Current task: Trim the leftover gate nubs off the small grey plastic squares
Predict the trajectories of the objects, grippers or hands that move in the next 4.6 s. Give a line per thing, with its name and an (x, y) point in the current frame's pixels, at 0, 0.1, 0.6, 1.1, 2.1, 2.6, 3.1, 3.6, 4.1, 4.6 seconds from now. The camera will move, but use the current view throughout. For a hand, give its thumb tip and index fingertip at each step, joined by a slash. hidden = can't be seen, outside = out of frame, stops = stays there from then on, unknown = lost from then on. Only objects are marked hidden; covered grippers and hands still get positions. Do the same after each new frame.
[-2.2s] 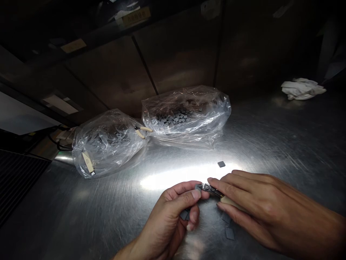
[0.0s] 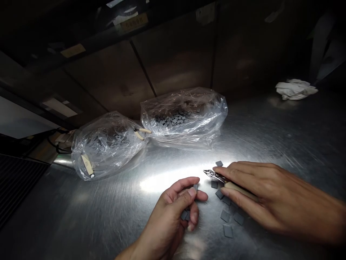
metal nippers with cream handles: (224, 181) (224, 181) (225, 182) (226, 184) (222, 195) (219, 196) (217, 195) (216, 195) (218, 195) (215, 198)
handful of small grey plastic squares: (195, 189) (195, 190) (188, 199) (188, 201) (195, 195) (196, 193) (195, 193) (195, 193) (195, 190) (195, 189)
left hand: (197, 187)/(200, 180) (197, 187)/(201, 182) (194, 184)/(196, 184) (191, 183)/(195, 187) (196, 185)/(202, 184) (197, 185)/(203, 186) (197, 185)/(201, 186) (196, 185)/(201, 186) (196, 183)/(199, 182) (196, 183)/(199, 183)
right hand: (229, 186)/(215, 179) (229, 186)/(215, 179) (230, 186)/(215, 177) (228, 188)/(216, 178) (227, 200)/(217, 196) (226, 200)/(213, 195) (224, 201)/(209, 195) (223, 201)/(209, 197) (224, 200)/(215, 199) (222, 204)/(212, 200)

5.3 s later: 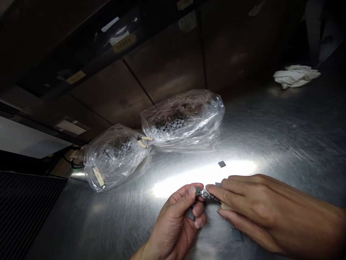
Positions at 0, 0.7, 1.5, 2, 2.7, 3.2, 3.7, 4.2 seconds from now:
metal nippers with cream handles: (218, 201) (222, 197) (220, 197) (222, 193) (222, 199) stops
left hand: (197, 187)/(202, 187) (197, 187)/(203, 185) (197, 187)/(203, 185) (198, 188)/(204, 188) (201, 191)/(202, 185) stops
right hand: (225, 207)/(214, 203) (227, 202)/(217, 198) (225, 201)/(214, 197) (227, 196)/(221, 200) (228, 203)/(219, 201) (226, 203)/(219, 203) (226, 203)/(219, 205) (227, 202)/(218, 202)

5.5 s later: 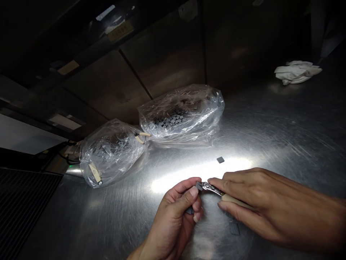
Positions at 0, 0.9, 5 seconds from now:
metal nippers with cream handles: (221, 194) (227, 172) (224, 164)
handful of small grey plastic squares: (199, 187) (199, 188) (181, 173)
left hand: (200, 188)/(201, 180) (199, 186)/(201, 181) (182, 168)/(187, 163)
right hand: (223, 201)/(216, 201) (227, 178)/(222, 177) (230, 168)/(220, 157)

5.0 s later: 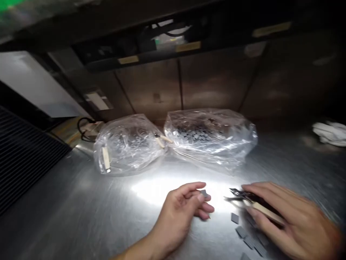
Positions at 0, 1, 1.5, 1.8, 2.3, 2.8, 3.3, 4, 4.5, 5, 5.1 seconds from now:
metal nippers with cream handles: (252, 202) (254, 216) (245, 220) (244, 219) (239, 217) (237, 218) (238, 220) (241, 220) (239, 223) stops
handful of small grey plastic squares: (203, 194) (210, 202) (212, 205) (214, 205) (215, 208) (215, 210) (216, 210) (216, 209) (216, 209) stops
left hand: (209, 190)/(209, 184) (222, 209)/(211, 201) (222, 209)/(215, 198) (222, 210)/(217, 195) (222, 215)/(220, 198) (220, 215)/(221, 201) (222, 215)/(220, 202) (221, 214)/(217, 202) (218, 216)/(221, 204) stops
right hand: (257, 209)/(249, 193) (256, 219)/(241, 197) (249, 223)/(237, 203) (249, 222)/(236, 203) (244, 222)/(234, 203) (249, 225)/(233, 204) (246, 227)/(232, 204) (246, 225)/(233, 204) (245, 228)/(232, 210) (249, 229)/(235, 213) (250, 228)/(235, 214)

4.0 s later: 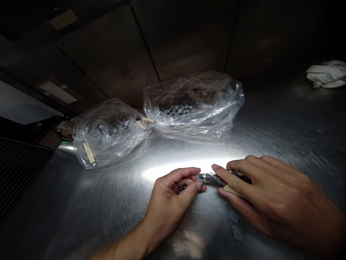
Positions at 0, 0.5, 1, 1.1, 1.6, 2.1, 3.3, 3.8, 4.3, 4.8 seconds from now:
right hand: (226, 186)/(215, 170) (226, 189)/(214, 175) (229, 190)/(217, 178) (230, 189)/(217, 179) (232, 185)/(219, 173) (230, 188)/(216, 174) (230, 187)/(218, 174) (232, 183)/(219, 169) (228, 189)/(216, 174) (229, 189)/(216, 173)

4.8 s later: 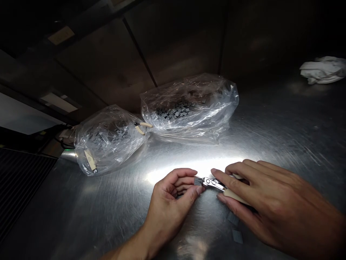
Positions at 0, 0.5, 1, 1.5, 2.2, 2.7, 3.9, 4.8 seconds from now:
metal nippers with cream handles: (222, 187) (222, 187) (222, 188) (222, 188) (223, 188) (222, 188) (222, 188) (229, 180)
right hand: (227, 192)/(213, 176) (227, 190)/(215, 177) (226, 191)/(214, 177) (227, 192)/(213, 177) (226, 190)/(213, 176) (227, 191)/(214, 177) (227, 192)/(214, 178) (235, 183)/(219, 167)

